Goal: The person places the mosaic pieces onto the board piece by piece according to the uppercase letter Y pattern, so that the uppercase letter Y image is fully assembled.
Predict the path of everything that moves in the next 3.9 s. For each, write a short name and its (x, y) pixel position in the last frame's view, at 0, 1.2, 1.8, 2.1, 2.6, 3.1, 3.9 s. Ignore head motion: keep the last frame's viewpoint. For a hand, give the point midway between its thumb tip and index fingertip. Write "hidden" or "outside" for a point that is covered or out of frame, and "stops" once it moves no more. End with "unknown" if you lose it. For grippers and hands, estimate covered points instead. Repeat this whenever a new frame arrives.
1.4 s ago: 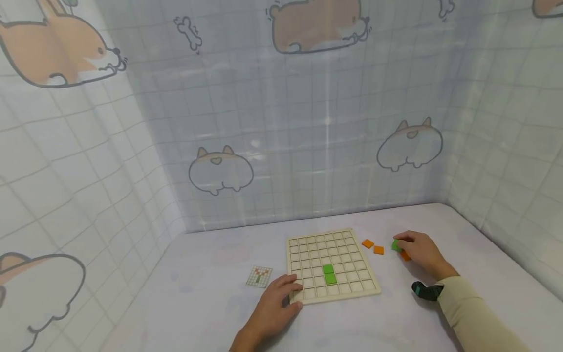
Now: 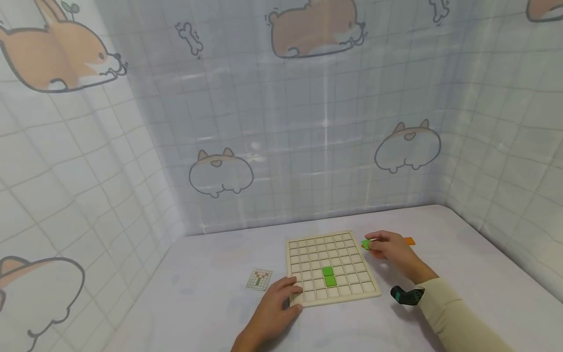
green square mosaic tile: (366, 243) (335, 252) (331, 255) (330, 256) (327, 257) (326, 259) (325, 261)
right hand: (361, 242) (330, 252) (326, 256) (324, 257) stops

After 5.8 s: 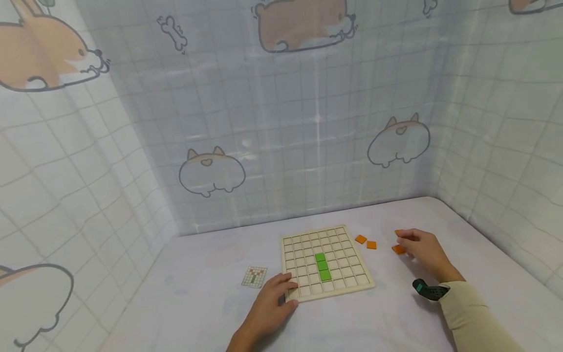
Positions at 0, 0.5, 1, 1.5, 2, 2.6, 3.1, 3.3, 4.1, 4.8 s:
orange square mosaic tile: (398, 249) (398, 249) (398, 249) (398, 247) (398, 243) (390, 237) (375, 238) (374, 240) (338, 251) (315, 246)
right hand: (392, 240) (395, 245) (394, 249) (392, 251) (393, 244) (385, 236) (369, 239) (368, 241) (332, 252) (309, 245)

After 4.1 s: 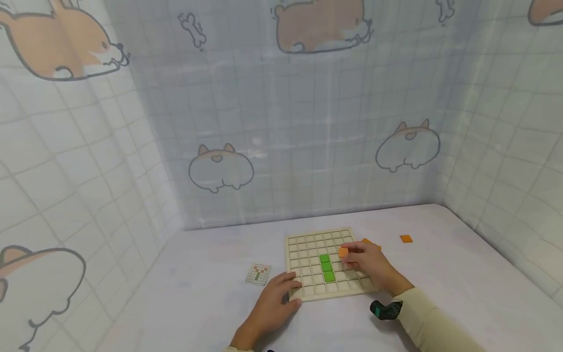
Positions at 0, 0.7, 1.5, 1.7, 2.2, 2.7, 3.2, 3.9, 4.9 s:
orange square mosaic tile: (343, 252) (320, 246) (314, 249) stops
right hand: (337, 253) (314, 244) (308, 248) (308, 249) (307, 250) (307, 250) (307, 251) (325, 234) (372, 234)

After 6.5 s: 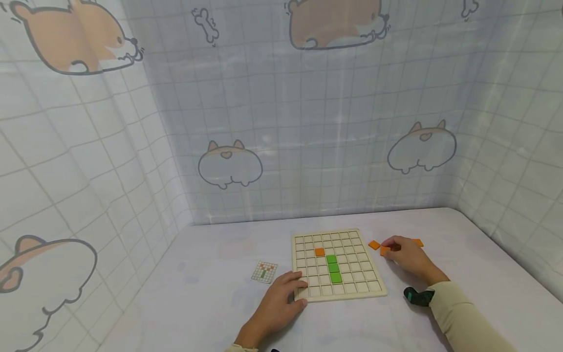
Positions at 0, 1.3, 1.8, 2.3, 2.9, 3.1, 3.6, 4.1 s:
orange square mosaic tile: (384, 250) (385, 250) (385, 248) (385, 247) (376, 234) (366, 233) (343, 239) (327, 235)
right hand: (379, 253) (377, 251) (376, 251) (376, 250) (365, 235) (356, 233) (334, 239) (317, 235)

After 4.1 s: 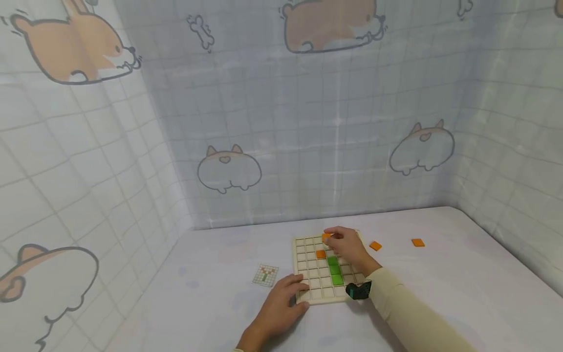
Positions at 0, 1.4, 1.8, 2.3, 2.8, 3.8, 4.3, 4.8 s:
orange square mosaic tile: (327, 237) (314, 242) (313, 243) (312, 245) stops
right hand: (317, 236) (308, 244) (306, 244) stops

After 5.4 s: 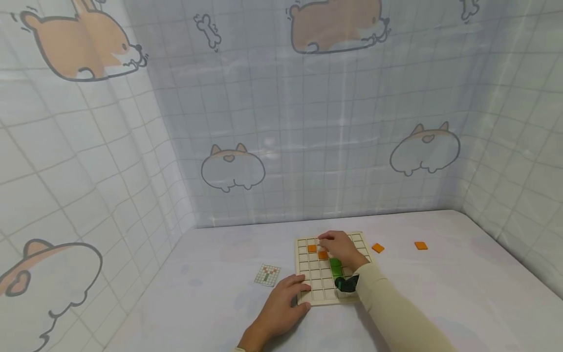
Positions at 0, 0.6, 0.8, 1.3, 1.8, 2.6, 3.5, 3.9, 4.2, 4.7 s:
right hand: (312, 241) (338, 236) (352, 234) (374, 237) (371, 247) stops

